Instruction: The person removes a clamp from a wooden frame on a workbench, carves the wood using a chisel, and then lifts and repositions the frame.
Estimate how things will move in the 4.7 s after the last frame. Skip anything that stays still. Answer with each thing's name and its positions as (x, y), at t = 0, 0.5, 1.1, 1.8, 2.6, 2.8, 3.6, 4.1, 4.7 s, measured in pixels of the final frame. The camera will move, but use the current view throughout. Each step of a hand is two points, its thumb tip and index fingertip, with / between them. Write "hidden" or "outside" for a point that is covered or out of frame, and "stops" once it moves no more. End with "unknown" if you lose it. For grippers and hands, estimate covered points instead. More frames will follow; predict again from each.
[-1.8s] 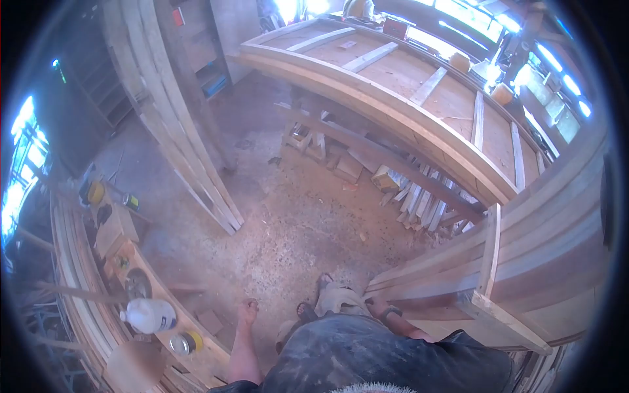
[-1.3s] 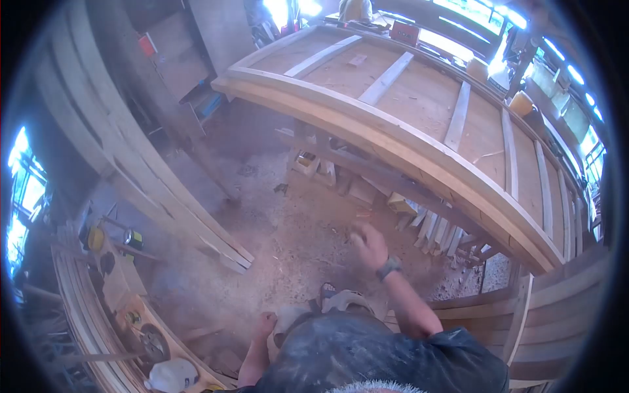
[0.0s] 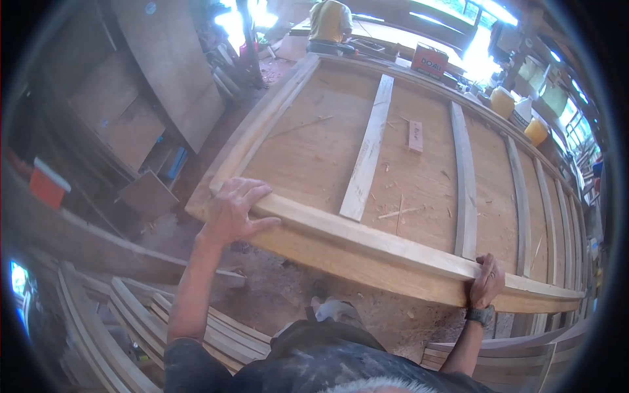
large wooden frame with cross slats: (465, 177) (467, 174) (470, 159) (475, 80) (498, 92) (494, 89) (506, 84) (496, 69) (415, 37)
left hand: (278, 220)/(266, 189) (274, 214)/(259, 185) (218, 158)/(209, 128) (213, 36)/outside outside outside (113, 7)/outside (115, 14)/(112, 3) (126, 14)/(123, 4)
right hand: (490, 256)/(481, 263) (497, 258)/(486, 263) (537, 230)/(519, 228) unknown

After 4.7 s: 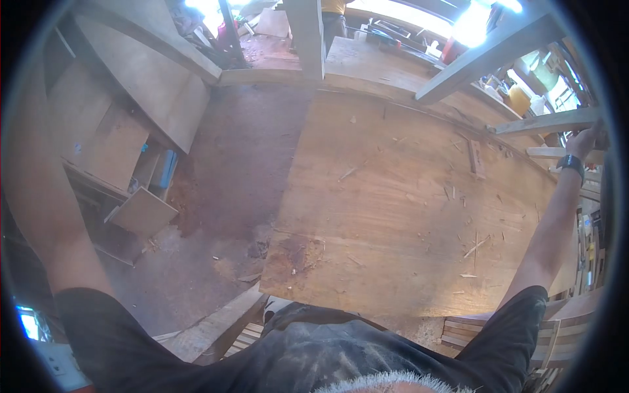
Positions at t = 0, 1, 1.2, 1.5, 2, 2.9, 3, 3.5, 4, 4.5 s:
large wooden frame with cross slats: (491, 57) (512, 66) (486, 81) (467, 58) (512, 91) (508, 67) (508, 65) (516, 44) (496, 72) (480, 94)

